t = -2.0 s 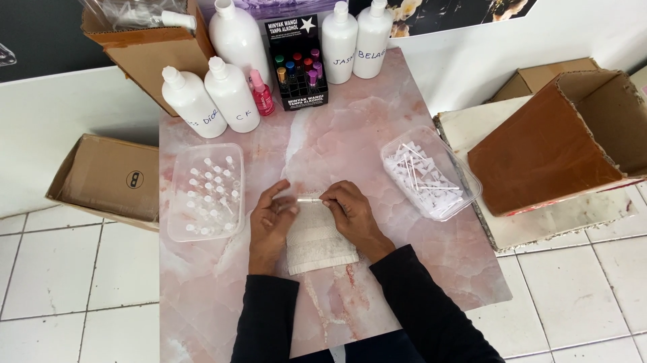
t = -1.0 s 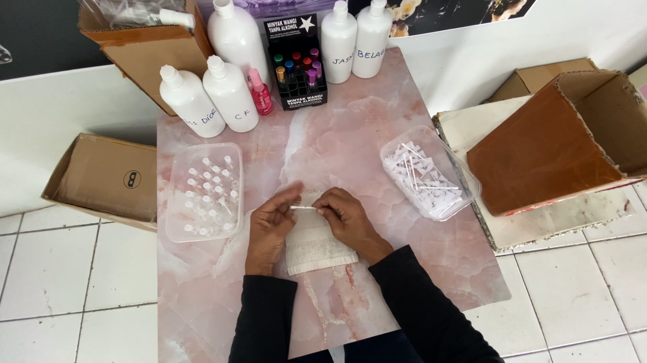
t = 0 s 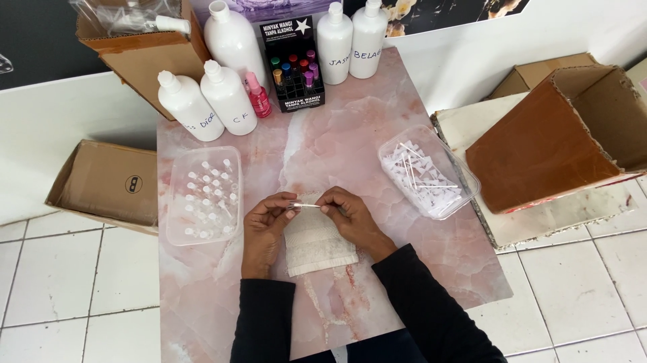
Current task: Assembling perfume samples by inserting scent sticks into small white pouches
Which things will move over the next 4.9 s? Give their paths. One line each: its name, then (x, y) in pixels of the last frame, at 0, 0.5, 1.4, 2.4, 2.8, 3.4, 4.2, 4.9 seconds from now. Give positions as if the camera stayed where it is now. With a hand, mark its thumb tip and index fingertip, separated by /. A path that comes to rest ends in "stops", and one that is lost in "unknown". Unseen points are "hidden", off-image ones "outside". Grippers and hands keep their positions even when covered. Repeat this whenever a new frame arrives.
white plastic scent stick with cap: (309, 206) (313, 203) (340, 180) (307, 200) (308, 208) stops
left hand: (294, 209)/(289, 203) (277, 198)/(286, 185) (285, 204)/(283, 196) (291, 206)/(286, 199) (289, 199)/(297, 203) (290, 202)/(297, 200) (304, 211)/(304, 202) (304, 211)/(301, 204)
right hand: (321, 205)/(316, 208) (322, 203)/(317, 204) (336, 190)/(338, 186) (318, 204)/(315, 199) (315, 208)/(310, 207) (319, 204)/(313, 205) (324, 200)/(317, 200) (316, 206)/(311, 207)

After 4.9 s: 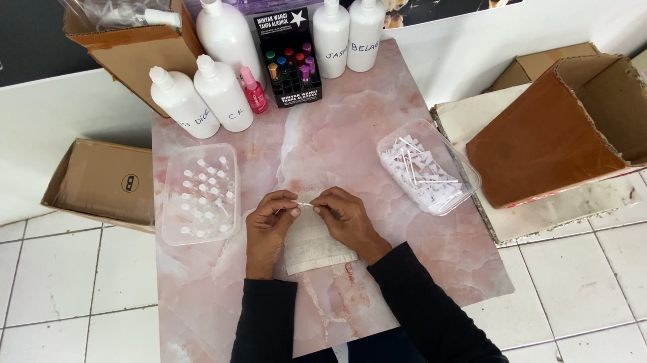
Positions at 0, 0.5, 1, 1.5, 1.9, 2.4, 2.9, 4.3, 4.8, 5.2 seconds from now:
left hand: (301, 209)/(297, 203) (301, 214)/(290, 193) (302, 216)/(290, 195) (300, 211)/(281, 189) (311, 217)/(296, 196) (302, 213)/(288, 196) (299, 207)/(293, 194) (289, 198)/(292, 208) (297, 207)/(299, 193) (285, 197)/(294, 208)

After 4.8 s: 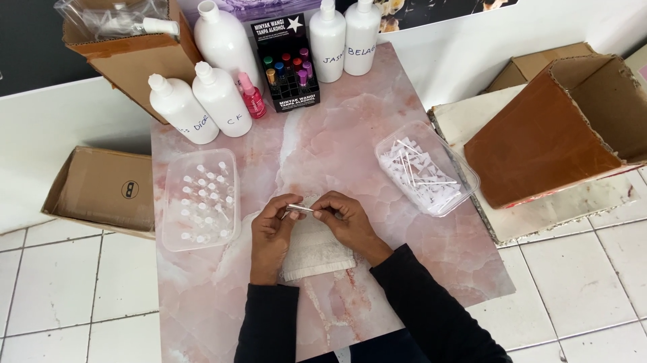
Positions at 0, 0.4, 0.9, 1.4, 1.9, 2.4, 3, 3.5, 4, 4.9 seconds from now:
left hand: (296, 211)/(298, 197) (284, 201)/(293, 212) (297, 211)/(297, 195) (287, 202)/(297, 205) (288, 203)/(295, 203) (300, 212)/(302, 201) (290, 203)/(301, 212) (293, 208)/(296, 200) (290, 201)/(298, 218) (297, 211)/(295, 195)

